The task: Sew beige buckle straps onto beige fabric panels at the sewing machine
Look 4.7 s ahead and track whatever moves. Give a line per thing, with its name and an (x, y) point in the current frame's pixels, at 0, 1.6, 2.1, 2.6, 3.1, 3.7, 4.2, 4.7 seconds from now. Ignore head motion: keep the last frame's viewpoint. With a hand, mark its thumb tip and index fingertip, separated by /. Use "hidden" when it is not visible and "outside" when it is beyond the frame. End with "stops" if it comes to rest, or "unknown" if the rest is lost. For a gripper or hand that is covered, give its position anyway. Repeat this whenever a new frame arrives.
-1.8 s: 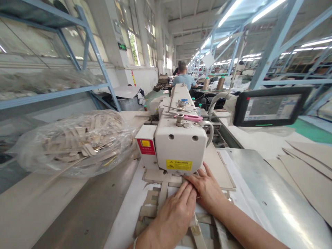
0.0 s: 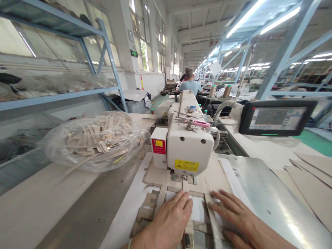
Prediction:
beige fabric panel with handle: hidden outside outside (297, 186) (250, 185) (202, 179) (208, 174) (204, 172)
right hand: (230, 233)/(209, 206) outside unknown

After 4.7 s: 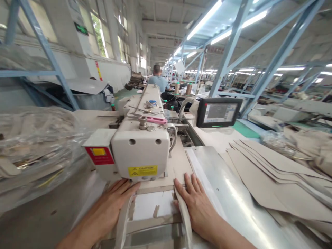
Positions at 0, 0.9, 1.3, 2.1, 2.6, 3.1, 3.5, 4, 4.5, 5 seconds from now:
beige fabric panel with handle: (171, 169) (175, 171) (173, 176) (175, 174) (177, 173) (179, 172) (178, 166) (181, 162) stops
beige strap with gold buckle: hidden hidden hidden (12, 229) outside outside (167, 227) (161, 223) (162, 224) (159, 229)
left hand: (128, 197)/(142, 184) (123, 204)/(139, 189) (125, 209)/(134, 198) (39, 206)/(27, 217) outside (137, 229)/(152, 206) (150, 198)/(160, 186) (151, 195)/(158, 187) (151, 194)/(158, 183) (150, 201)/(159, 191)

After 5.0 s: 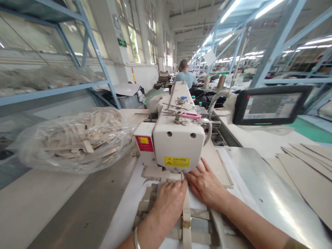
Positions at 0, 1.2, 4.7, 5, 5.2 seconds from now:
beige strap with gold buckle: (186, 218) (180, 222) hidden hidden hidden
beige fabric panel with handle: hidden hidden (224, 184) (203, 177) (200, 177)
left hand: (177, 191)/(185, 184) (170, 197)/(179, 189) (189, 209)/(196, 199) (170, 205)/(178, 192) (165, 203)/(176, 190)
right hand: (189, 182)/(184, 176) (185, 187)/(179, 184) unknown

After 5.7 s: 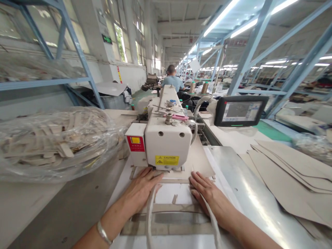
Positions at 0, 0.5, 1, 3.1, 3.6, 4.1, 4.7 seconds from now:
beige fabric panel with handle: (189, 165) (189, 163) (189, 164) hidden (190, 163) (188, 166) (196, 169)
beige strap with gold buckle: hidden hidden hidden hidden hidden (118, 158) outside
left hand: (157, 183)/(164, 176) (153, 185)/(159, 177) (154, 187)/(158, 177) (122, 166)/(120, 164) (121, 169)/(118, 167) (116, 166)/(116, 167) (161, 189)/(161, 187)

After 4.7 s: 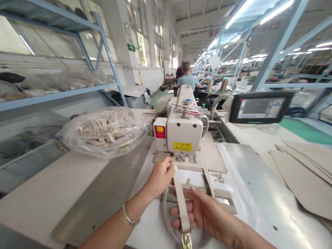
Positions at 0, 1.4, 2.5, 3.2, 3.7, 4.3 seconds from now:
beige strap with gold buckle: (182, 207) (203, 218) (191, 191) (193, 193) (190, 198) (184, 197)
left hand: (176, 167)/(176, 166) (200, 202)/(214, 199) (182, 181)/(192, 178) (183, 187)/(193, 182) (180, 191)/(192, 186) (177, 194)/(187, 192)

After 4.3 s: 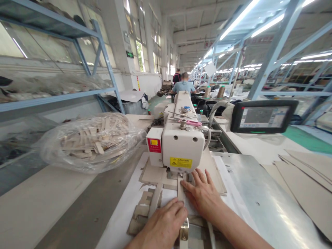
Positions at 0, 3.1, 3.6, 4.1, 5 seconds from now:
beige fabric panel with handle: hidden (291, 187) (240, 209) (207, 177) (199, 168)
right hand: (187, 192)/(181, 182) (304, 245)/(284, 236) unknown

